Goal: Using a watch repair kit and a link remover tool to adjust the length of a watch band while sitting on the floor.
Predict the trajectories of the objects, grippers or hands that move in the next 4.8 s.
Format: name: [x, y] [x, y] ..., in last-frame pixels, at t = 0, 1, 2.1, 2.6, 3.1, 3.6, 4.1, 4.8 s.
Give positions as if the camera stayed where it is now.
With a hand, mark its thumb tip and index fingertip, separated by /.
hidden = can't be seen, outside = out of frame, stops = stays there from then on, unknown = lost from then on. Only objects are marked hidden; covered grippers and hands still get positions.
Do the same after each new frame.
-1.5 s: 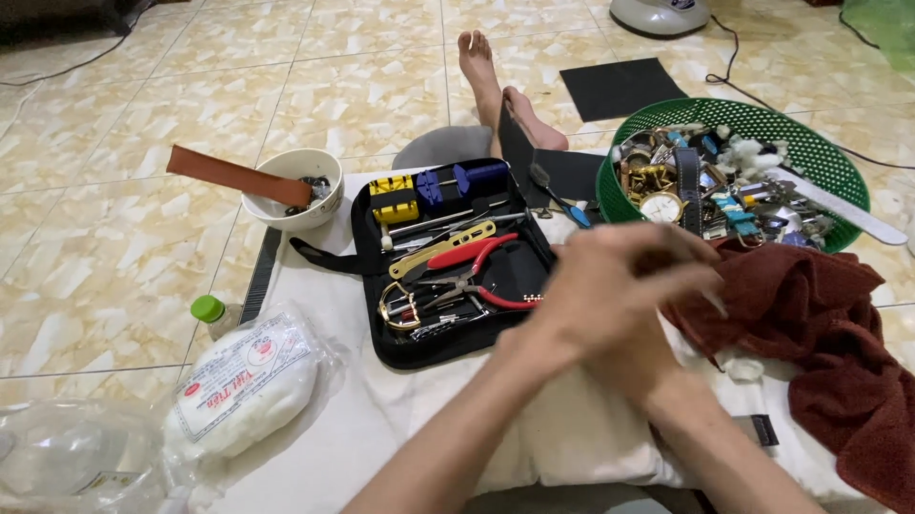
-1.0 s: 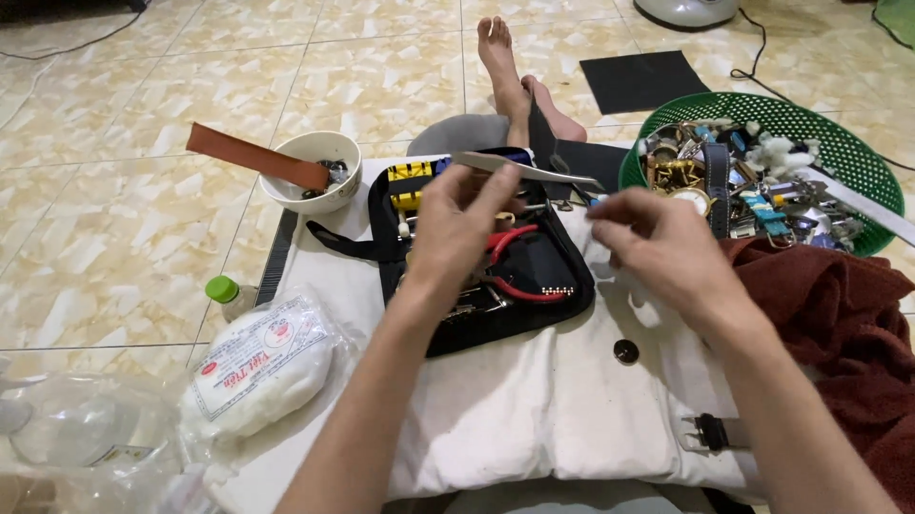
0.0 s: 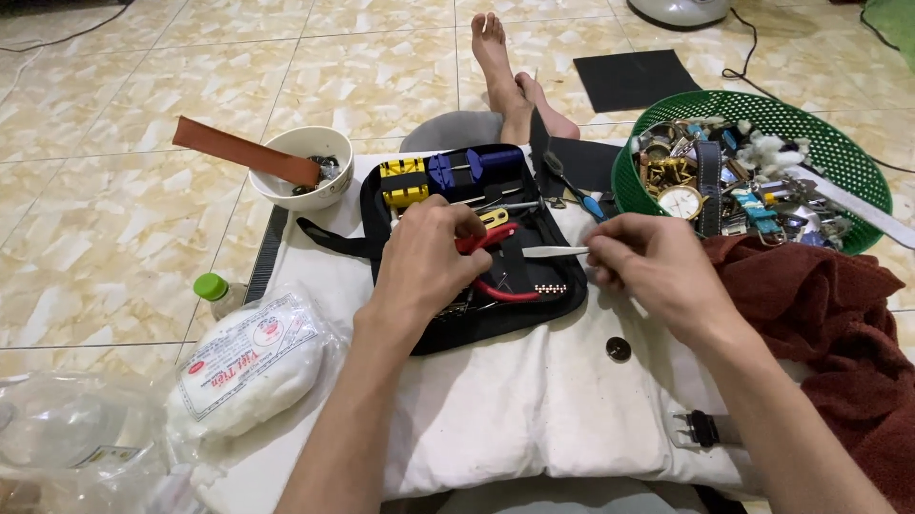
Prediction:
silver curved tweezers: [560, 251] [512, 244] [511, 253] stops
black watch strap with buckle: [705, 428] [705, 428] [705, 428] [732, 397] [717, 186] [712, 162] stops
blue toothbrush: [579, 193] [579, 193] [579, 193] [579, 193] [579, 193] [615, 220] stops
left hand: [479, 257]/[481, 238] [481, 254]/[481, 231] [713, 402]/[699, 347] [681, 426]/[680, 387] [721, 206]/[693, 220] [627, 225]/[635, 214] [581, 313]/[578, 258] [586, 332]/[586, 311]
right hand: [595, 244]/[583, 242] [544, 247]/[535, 231] [581, 222]/[560, 234] [582, 220]/[559, 235] [595, 260]/[592, 253] [628, 358]/[606, 343] [651, 282]/[622, 276] [536, 204]/[560, 179]

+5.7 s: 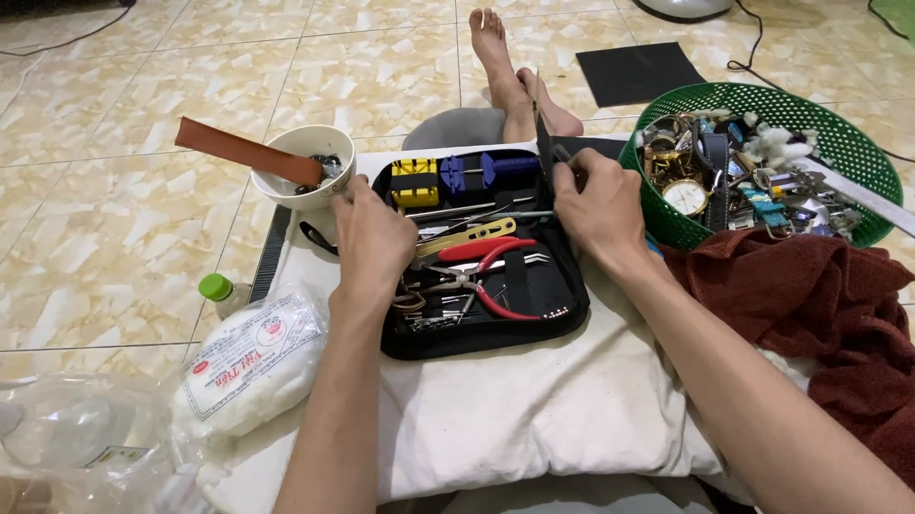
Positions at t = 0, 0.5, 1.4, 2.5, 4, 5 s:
red-handled pliers: [482, 281] [482, 281] [482, 281] [489, 258] stops
left hand: [389, 214]/[363, 183] [385, 197]/[372, 184] [385, 190]/[370, 187] [375, 186]/[369, 187] [374, 180]/[364, 184] [386, 149]/[377, 166]
right hand: [568, 167]/[565, 177] [560, 202]/[539, 184] [521, 224]/[509, 212] [472, 314]/[481, 276] [492, 294]/[503, 302] [481, 350]/[499, 335]

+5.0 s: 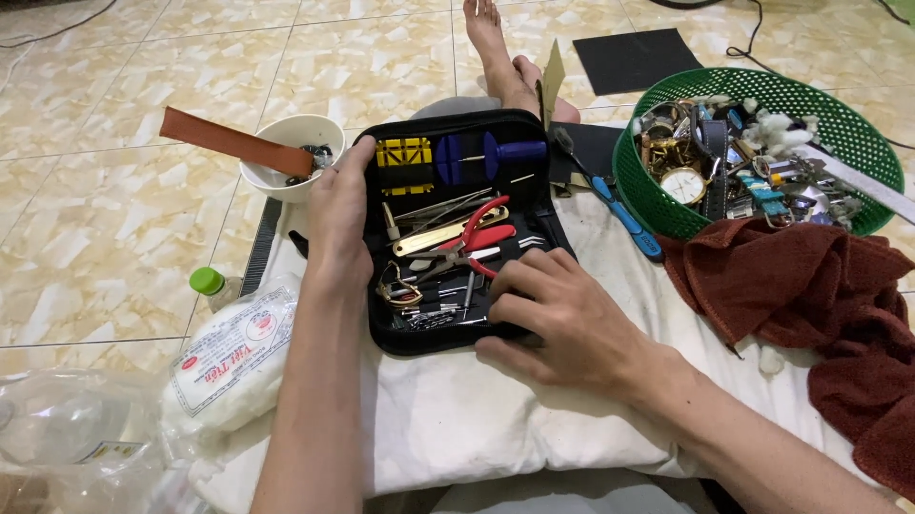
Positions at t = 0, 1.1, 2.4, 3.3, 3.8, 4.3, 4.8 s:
red-handled pliers: [470, 247] [479, 263] [491, 261] stops
left hand: [378, 136]/[370, 155] [355, 167]/[359, 170] [353, 168]/[350, 168] [355, 164]/[357, 167] [335, 160]/[363, 159] [369, 141]/[373, 156] [373, 129]/[350, 155]
right hand: [476, 341]/[494, 325] [509, 305]/[496, 293] [500, 287]/[514, 293] [483, 251]/[485, 244] [480, 357]/[480, 357] [470, 304]/[466, 314] [587, 171]/[601, 168]

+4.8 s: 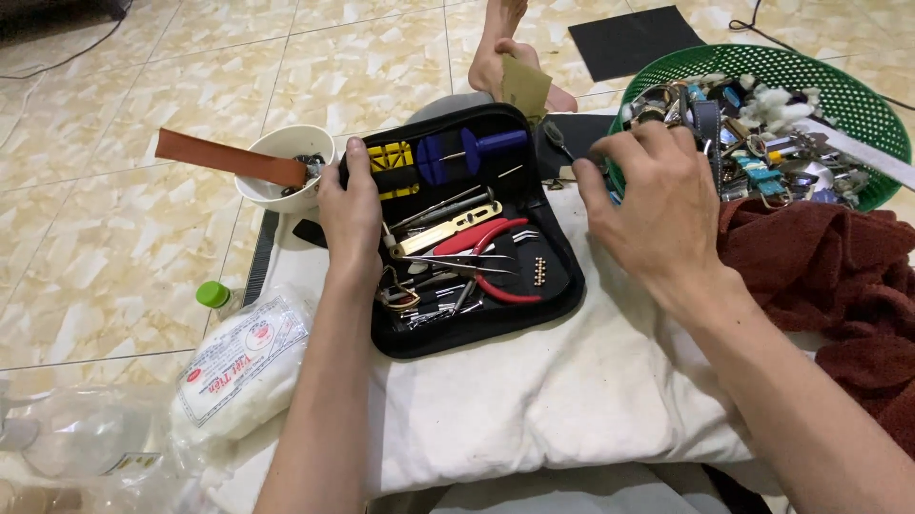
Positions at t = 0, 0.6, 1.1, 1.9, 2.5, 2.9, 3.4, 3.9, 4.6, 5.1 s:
turquoise strap watch: [756, 173] [756, 173] [739, 70] stops
dark blue-grey strap watch: [708, 137] [741, 131] hidden hidden hidden hidden hidden hidden hidden hidden
left hand: [361, 133]/[343, 160] [356, 148]/[352, 164] [357, 148]/[361, 164] stops
right hand: [580, 161]/[595, 157] [594, 166]/[644, 142] [688, 110]/[694, 177] [720, 105]/[730, 149] [715, 95]/[676, 163] [723, 86]/[690, 126] [626, 166]/[664, 205] [679, 110]/[746, 112] [669, 90]/[700, 104] [664, 114]/[713, 128]

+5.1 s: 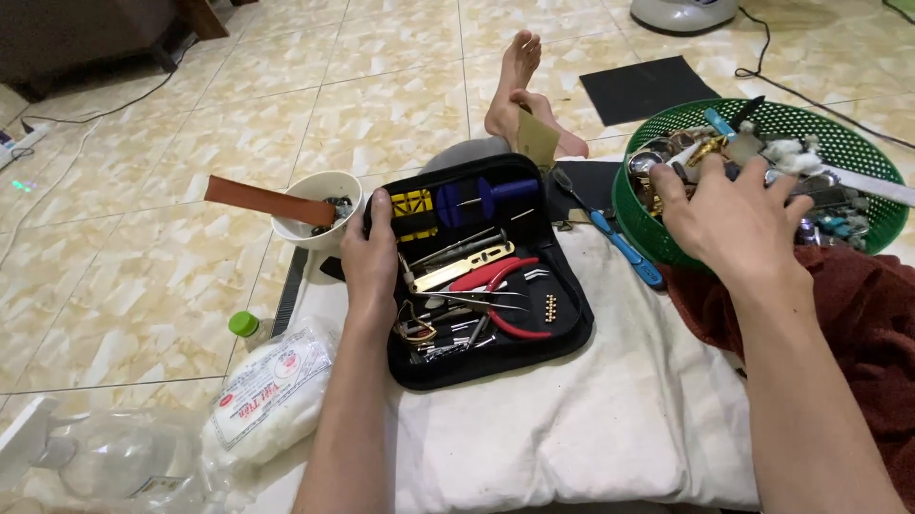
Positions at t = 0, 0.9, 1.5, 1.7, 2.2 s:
black zippered tool case: [479, 270] [476, 276] [477, 283] [481, 276] [485, 291]
left hand: [380, 197]/[386, 208] [358, 196]/[394, 224] [379, 196]/[391, 232] [375, 194]/[385, 233] [395, 244]/[406, 256]
right hand: [662, 165]/[711, 177] [690, 179]/[715, 174] [506, 387]/[505, 323] [506, 375]/[512, 329] [526, 360]/[529, 318]

